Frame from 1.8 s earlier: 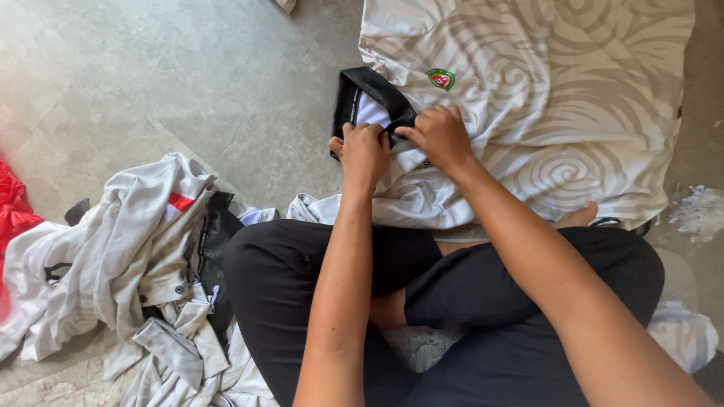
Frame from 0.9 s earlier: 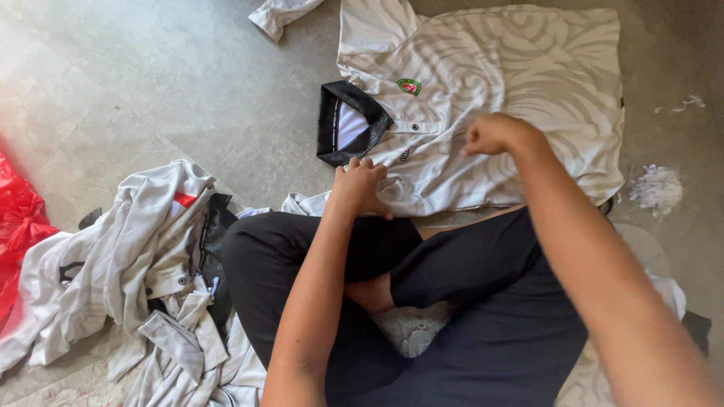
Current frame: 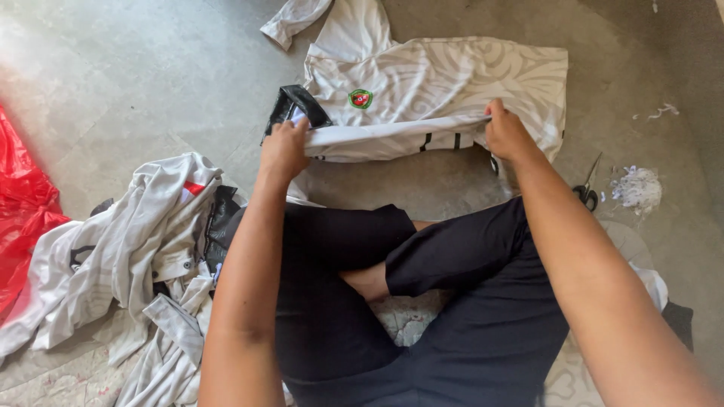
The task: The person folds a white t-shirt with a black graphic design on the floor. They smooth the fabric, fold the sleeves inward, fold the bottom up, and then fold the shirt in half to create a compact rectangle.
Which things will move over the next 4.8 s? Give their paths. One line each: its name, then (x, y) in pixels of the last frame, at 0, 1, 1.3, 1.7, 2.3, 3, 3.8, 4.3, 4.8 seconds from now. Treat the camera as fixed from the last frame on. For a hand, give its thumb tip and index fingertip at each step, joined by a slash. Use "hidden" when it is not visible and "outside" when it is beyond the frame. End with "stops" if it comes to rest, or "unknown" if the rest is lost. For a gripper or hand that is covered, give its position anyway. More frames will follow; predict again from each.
white collared shirt with black graphic: (430, 99) (414, 109) (413, 108) (407, 119) (408, 113) (389, 147) (397, 137) (392, 159) (397, 161)
left hand: (309, 162)/(304, 130) (267, 120)/(253, 126) (277, 125)/(268, 126) (284, 134)/(287, 136) (291, 147)/(287, 138) (273, 127)/(270, 161) (291, 145)/(287, 150) (301, 187)/(284, 177) (289, 163)/(286, 163)
right hand: (489, 127)/(488, 118) (540, 102)/(538, 97) (539, 87)/(544, 88) (503, 121)/(510, 117) (521, 92)/(522, 98) (494, 140)/(503, 150) (519, 114)/(522, 102) (510, 152)/(497, 136) (513, 119)/(508, 111)

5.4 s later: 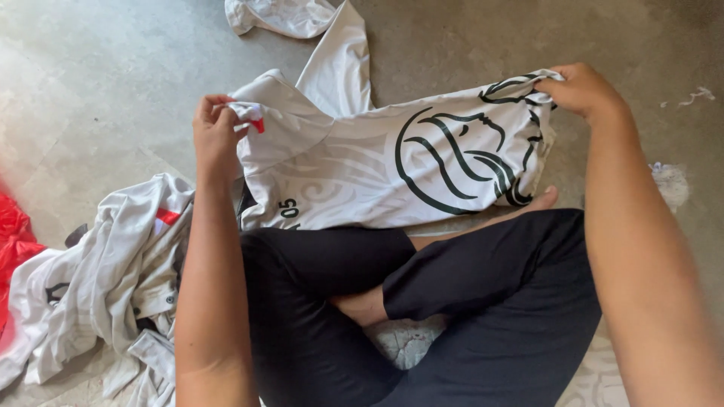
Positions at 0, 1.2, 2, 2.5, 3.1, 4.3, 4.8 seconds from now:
white collared shirt with black graphic: (385, 161) (413, 83) (414, 86) (408, 86) (413, 93) (404, 95) (403, 92)
left hand: (232, 116)/(231, 104) outside (282, 133)/(281, 124) (269, 125)/(263, 117) (282, 152)/(235, 113) (292, 156)/(284, 150) (283, 115)/(283, 121)
right hand: (536, 83)/(536, 84) (575, 25)/(596, 15) (548, 132)/(558, 127) (540, 110)/(557, 95) (556, 117)/(564, 111) (551, 132)/(570, 110) (577, 111)/(581, 109)

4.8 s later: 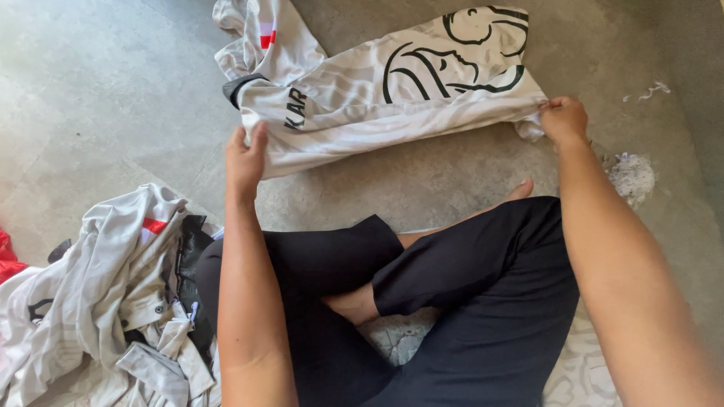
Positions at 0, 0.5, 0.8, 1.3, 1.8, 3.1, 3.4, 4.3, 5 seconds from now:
white collared shirt with black graphic: (379, 95) (375, 91) (370, 96) (370, 100) (370, 103) (376, 137) (379, 140) (375, 133) (383, 133)
left hand: (263, 119)/(264, 126) (267, 144)/(262, 126) (254, 137)/(261, 155) (244, 128)/(260, 156) (261, 139)/(258, 140) (286, 220)/(259, 192) (288, 174)/(256, 173) (287, 202)/(269, 198) (293, 63)/(291, 58)
right hand: (544, 107)/(548, 105) (540, 100)/(543, 99) (532, 99)/(537, 98) (529, 106)/(535, 106) (531, 113)/(531, 112) (509, 185)/(506, 170) (497, 184)/(509, 175) (483, 105)/(498, 84) (509, 53)/(508, 36)

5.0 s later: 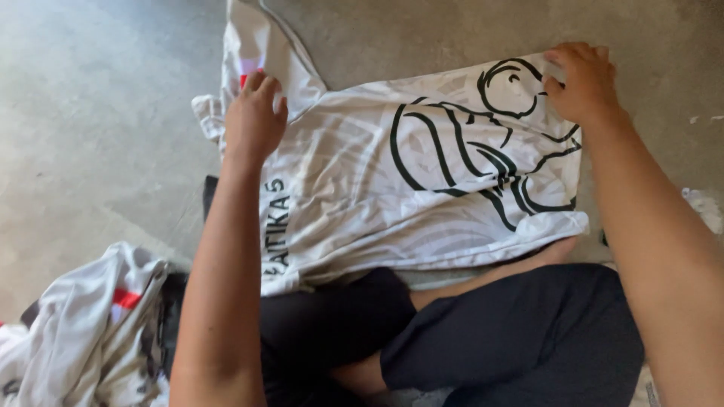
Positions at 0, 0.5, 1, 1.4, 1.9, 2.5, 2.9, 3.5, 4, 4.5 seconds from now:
white collared shirt with black graphic: (390, 175) (396, 157) (395, 140) (384, 138) (382, 137) (385, 145) (384, 139) (375, 125) (362, 118) (355, 107)
left hand: (279, 99)/(276, 92) (280, 30)/(276, 35) (264, 18)/(265, 18) (226, 58)/(209, 56) (202, 41)/(198, 33) (293, 82)/(266, 61) (300, 72)/(274, 44) (307, 64)/(277, 36) (307, 94)/(275, 57) (301, 142)/(286, 113)
right hand: (547, 75)/(547, 53) (564, 49)/(577, 36) unknown

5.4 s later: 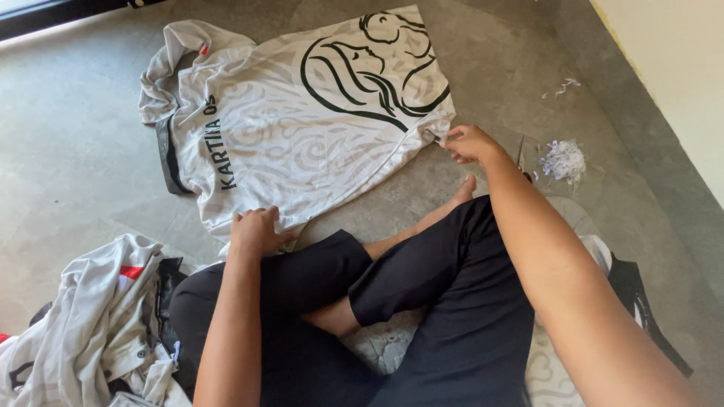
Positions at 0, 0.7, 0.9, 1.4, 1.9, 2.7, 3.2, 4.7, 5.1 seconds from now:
white collared shirt with black graphic: (311, 119) (310, 114) (309, 115) (310, 117) (316, 124) (307, 129) (306, 134) (297, 128) (300, 129)
left hand: (293, 238)/(274, 223) (249, 220)/(242, 213) (257, 231)/(252, 226) (280, 234)/(272, 226) (287, 244)/(284, 240) (218, 222)/(203, 232) (212, 224)/(205, 226) (191, 215)/(181, 204) (223, 200)/(171, 172)
right hand: (444, 146)/(452, 137) (465, 134)/(471, 130) (475, 150)/(482, 147) (449, 134)/(459, 136) (481, 176)/(490, 173) (434, 143)/(430, 120) (433, 150)/(439, 123) (440, 143)/(442, 148) (429, 130)/(435, 127)

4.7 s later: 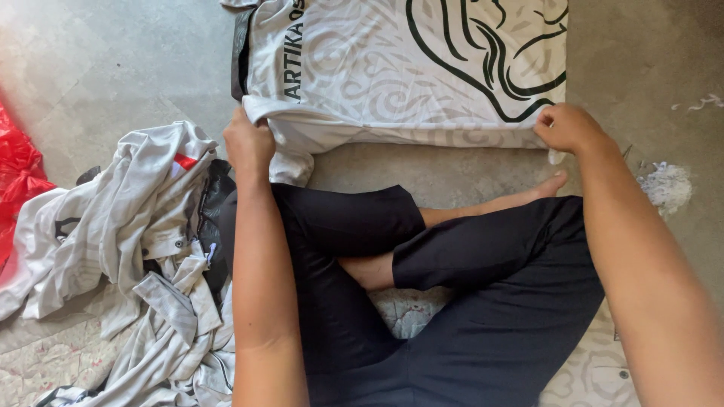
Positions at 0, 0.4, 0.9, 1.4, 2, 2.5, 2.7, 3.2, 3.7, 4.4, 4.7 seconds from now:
left hand: (258, 124)/(249, 109) (292, 118)/(251, 70) (291, 144)/(264, 129) (301, 137)/(276, 126) (281, 124)/(274, 121) (279, 118)/(272, 117) (281, 120)/(273, 117) (281, 122)/(274, 120) (274, 121)/(267, 120) (299, 115)/(281, 129) (286, 105)/(277, 106)
right hand: (541, 128)/(540, 134) (538, 109)/(543, 108) (561, 136)/(559, 126) (564, 123)/(575, 117) (575, 127)/(582, 121) (596, 104)/(605, 95) (575, 129)/(584, 126) (553, 134)/(558, 134) (585, 133)/(597, 139) (550, 115)/(556, 108) (570, 102)/(569, 103)

